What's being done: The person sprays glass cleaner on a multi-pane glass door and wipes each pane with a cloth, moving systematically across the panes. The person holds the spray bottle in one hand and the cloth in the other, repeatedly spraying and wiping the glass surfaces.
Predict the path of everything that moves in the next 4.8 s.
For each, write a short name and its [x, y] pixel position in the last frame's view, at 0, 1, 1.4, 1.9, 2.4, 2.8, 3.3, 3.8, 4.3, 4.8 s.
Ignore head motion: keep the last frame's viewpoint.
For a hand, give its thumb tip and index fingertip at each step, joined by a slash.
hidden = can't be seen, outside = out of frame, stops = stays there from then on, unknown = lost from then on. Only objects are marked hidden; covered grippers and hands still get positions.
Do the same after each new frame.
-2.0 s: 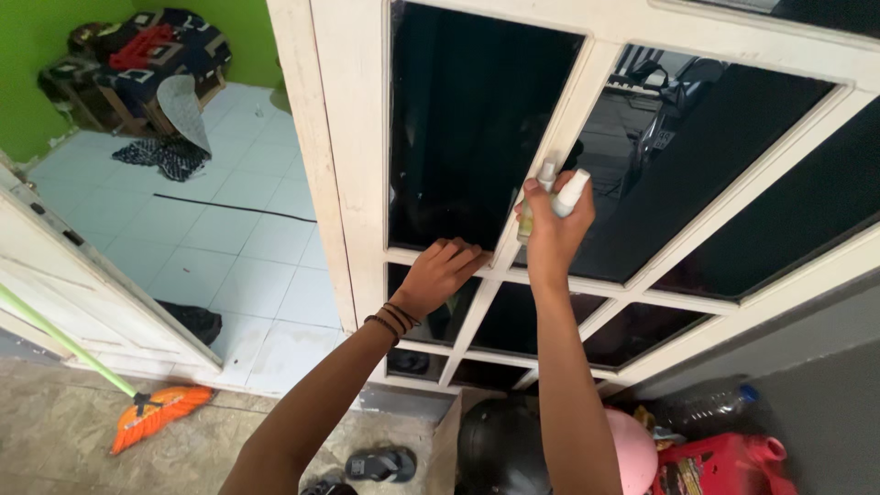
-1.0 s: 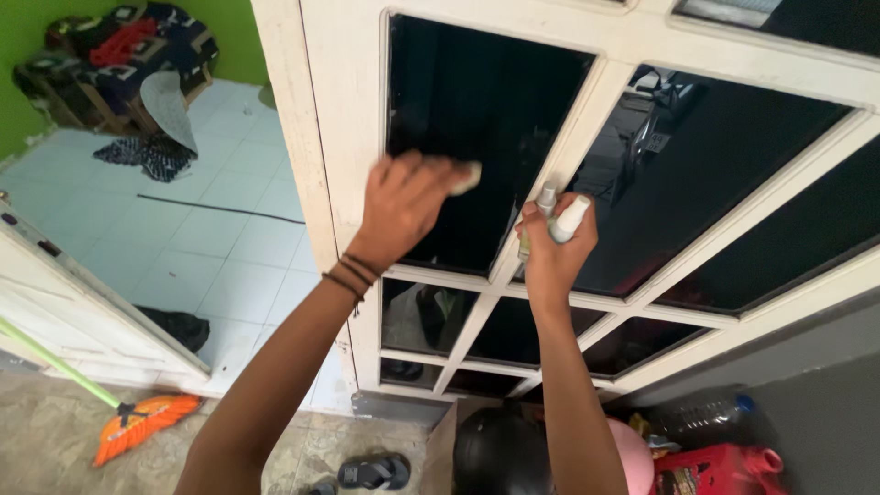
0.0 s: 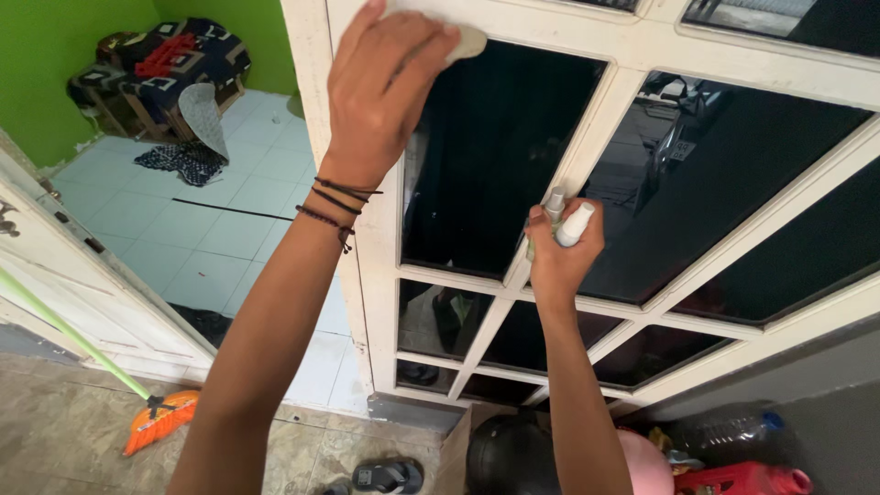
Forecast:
beige wiping cloth: [465, 43] [435, 227] [433, 271] [448, 120] [459, 155] [432, 260] [435, 193] [521, 100] [448, 280] [458, 173]
left hand: [440, 58]/[449, 35] [414, 236]/[428, 219] [406, 288]/[423, 268] [410, 152]/[427, 130] [415, 180]/[443, 157] [403, 276]/[426, 260] [404, 216]/[419, 194] [483, 132]/[509, 98] [422, 293]/[448, 276] [429, 206]/[443, 177]
right hand: [536, 207]/[559, 218] [534, 212]/[558, 222] [536, 212]/[561, 220] [538, 216]/[562, 226] [541, 220]/[564, 228] [537, 214]/[561, 224] [534, 217]/[557, 226] [537, 222]/[561, 231] stops

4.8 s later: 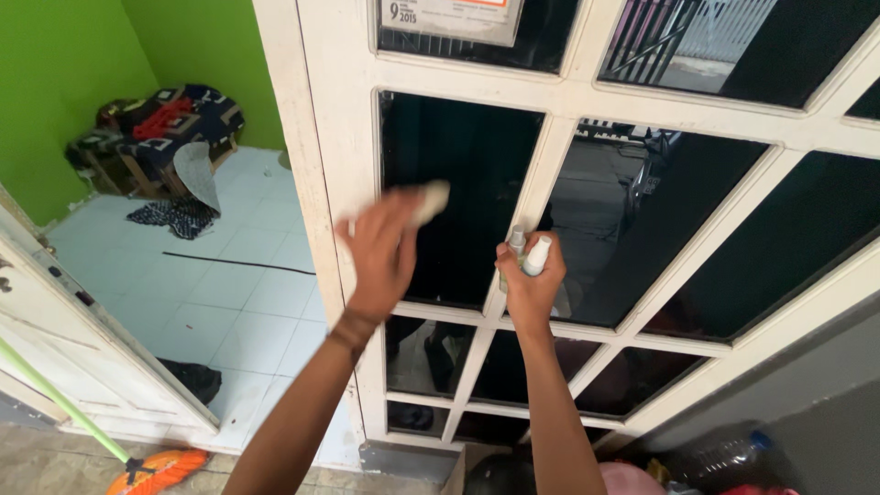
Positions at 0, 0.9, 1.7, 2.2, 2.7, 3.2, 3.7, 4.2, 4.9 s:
beige wiping cloth: [430, 201] [487, 248] [375, 186] [404, 127] [526, 133] [485, 247] [462, 314] [432, 139] [461, 316]
clear spray bottle: [513, 252] [514, 260] [512, 256] [510, 259] [511, 255] [512, 257] [507, 263] stops
left hand: [407, 232]/[418, 204] [457, 268]/[482, 245] [383, 196]/[366, 177] [421, 134]/[399, 111] [513, 162]/[528, 126] [460, 265]/[484, 249] [440, 327]/[460, 314] [415, 156]/[424, 125] [442, 332]/[463, 312]

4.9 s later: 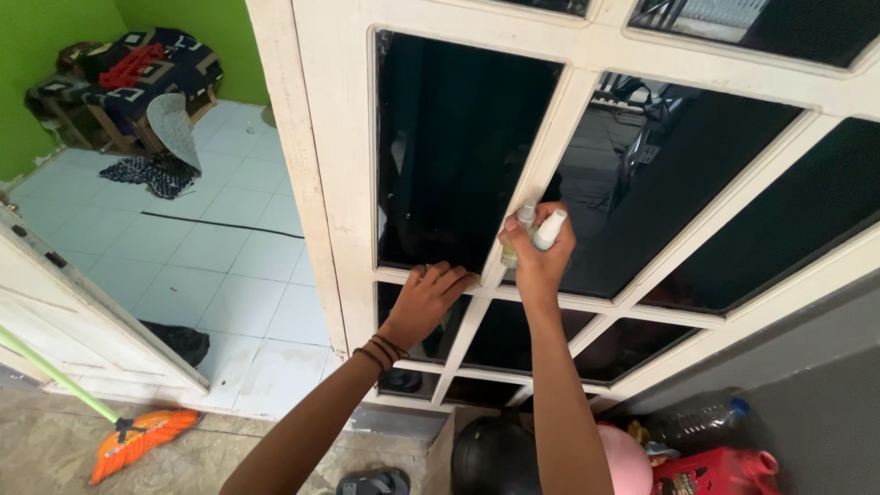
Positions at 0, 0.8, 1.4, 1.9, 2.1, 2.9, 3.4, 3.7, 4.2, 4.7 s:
beige wiping cloth: [470, 279] [429, 72] [413, 255] [428, 221] [414, 81] [467, 252] [457, 283] [492, 206] [478, 298] [478, 304]
white spray bottle with blue label: [549, 231] [548, 234] [549, 231] [543, 232] [541, 235] [530, 233] [567, 325] [570, 363] [550, 392] [539, 401]
clear spray bottle: [520, 228] [521, 233] [522, 228] [518, 229] [516, 232] [506, 234] [536, 331] [538, 367] [523, 398] [512, 410]
left hand: [450, 295]/[473, 275] [402, 96]/[421, 59] [389, 267]/[412, 251] [403, 236]/[417, 218] [403, 121]/[406, 88] [441, 263]/[467, 248] [440, 292]/[461, 274] [477, 217]/[492, 196] [459, 310]/[478, 293] [461, 315]/[481, 301]
right hand: [511, 220]/[532, 223] [512, 226]/[533, 228] [514, 222]/[533, 225] [509, 222]/[528, 225] [508, 228]/[526, 228] [496, 229]/[516, 231] [532, 312]/[550, 324] [536, 356]/[555, 357] [518, 385]/[529, 384] [506, 397]/[525, 400]

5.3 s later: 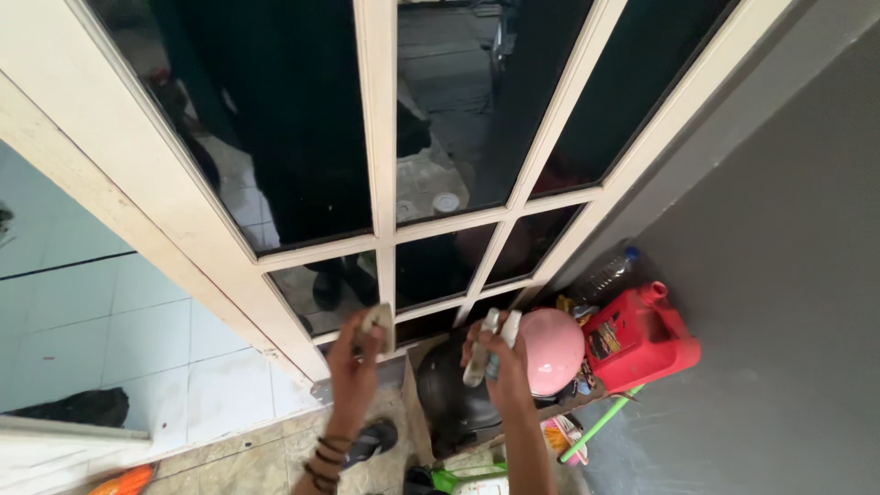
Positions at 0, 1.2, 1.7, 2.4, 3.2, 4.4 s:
beige wiping cloth: [378, 327] [402, 374] [409, 384] [432, 364] [447, 351] [542, 361]
white spray bottle with blue label: [506, 334] [473, 387] [509, 414] [535, 401] [549, 378] [565, 338]
clear spray bottle: [481, 348] [450, 397] [483, 421] [513, 398] [526, 380] [551, 345]
left hand: [376, 331]/[375, 313] [409, 378]/[404, 367] [413, 381]/[409, 369] [433, 364]/[427, 352] [450, 348]/[442, 338] [560, 356]/[543, 346]
right hand: [484, 334]/[487, 323] [449, 390]/[455, 373] [484, 410]/[485, 397] [517, 392]/[519, 380] [529, 373]/[526, 362] [557, 338]/[544, 333]

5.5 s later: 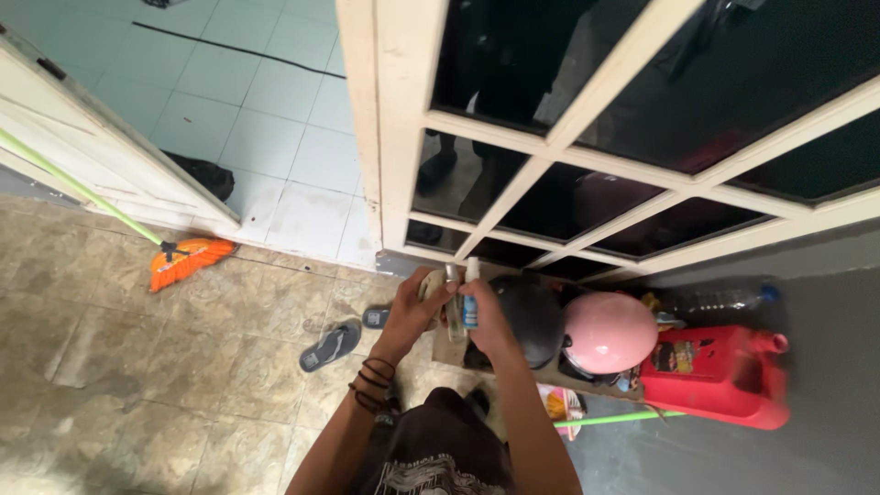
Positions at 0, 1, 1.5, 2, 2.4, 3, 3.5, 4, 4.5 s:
beige wiping cloth: [430, 286] [406, 253] [416, 261] [359, 226] [294, 192] [391, 243] [426, 264] [388, 244] [374, 228]
white spray bottle with blue label: [470, 298] [462, 260] [452, 259] [388, 232] [321, 207] [409, 244] [445, 263] [405, 242] [388, 224]
clear spray bottle: [452, 302] [433, 267] [429, 245] [408, 249] [391, 252] [440, 266] [469, 270] [459, 267] [464, 233]
small yellow sponge: hidden hidden hidden hidden hidden hidden hidden [427, 245] [409, 222]
left hand: [454, 284]/[454, 280] [426, 246]/[428, 244] [435, 259]/[427, 244] [383, 225]/[373, 211] [312, 180]/[324, 190] [419, 253]/[418, 240] [453, 277]/[448, 267] [415, 247]/[411, 236] [401, 228]/[391, 223]
right hand: [466, 287]/[455, 285] [439, 260]/[439, 260] [428, 265]/[445, 262] [381, 244]/[392, 232] [397, 248]/[398, 242] [427, 268]/[432, 240] [463, 275]/[451, 236] [449, 256]/[446, 250] [447, 227]/[460, 221]

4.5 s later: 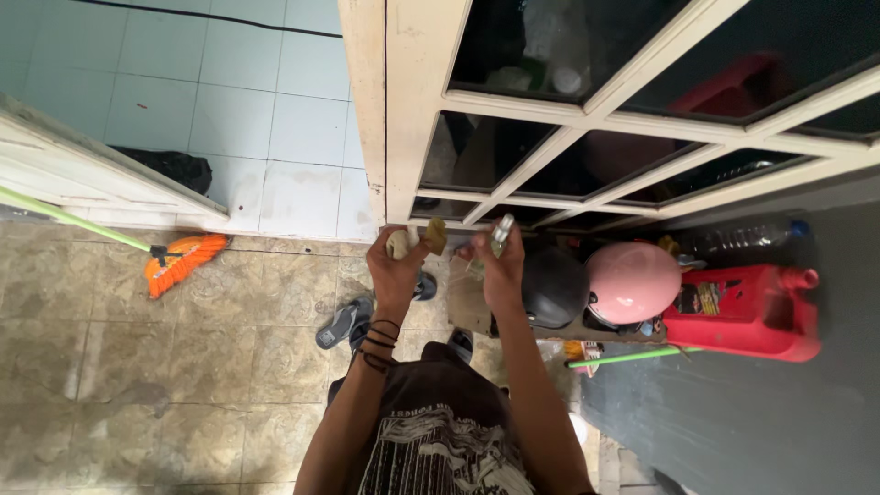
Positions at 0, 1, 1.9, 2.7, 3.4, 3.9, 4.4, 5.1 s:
beige wiping cloth: [397, 245] [374, 260] [374, 268] [374, 269] [379, 269] [388, 269] [386, 275] [379, 281]
white spray bottle with blue label: [413, 239] [387, 251] [386, 260] [386, 262] [390, 262] [400, 261] [398, 267] [391, 275]
clear spray bottle: [494, 243] [438, 276] [447, 295] [454, 292] [457, 269] [461, 290] [457, 308] [455, 311]
small yellow sponge: [435, 235] [409, 252] [406, 257] [406, 258] [411, 259] [423, 258] [420, 262] [413, 269]
left hand: [427, 243]/[415, 238] [401, 257]/[394, 250] [399, 262]/[390, 259] [400, 265]/[392, 261] [404, 267]/[398, 259] [414, 266]/[407, 258] [412, 272]/[403, 264] [407, 277]/[398, 271]
right hand: [476, 239]/[488, 230] [437, 255]/[435, 276] [440, 274]/[445, 298] [452, 269]/[451, 292] [445, 263]/[450, 281] [460, 277]/[460, 296] [454, 286]/[452, 302] [453, 280]/[451, 302]

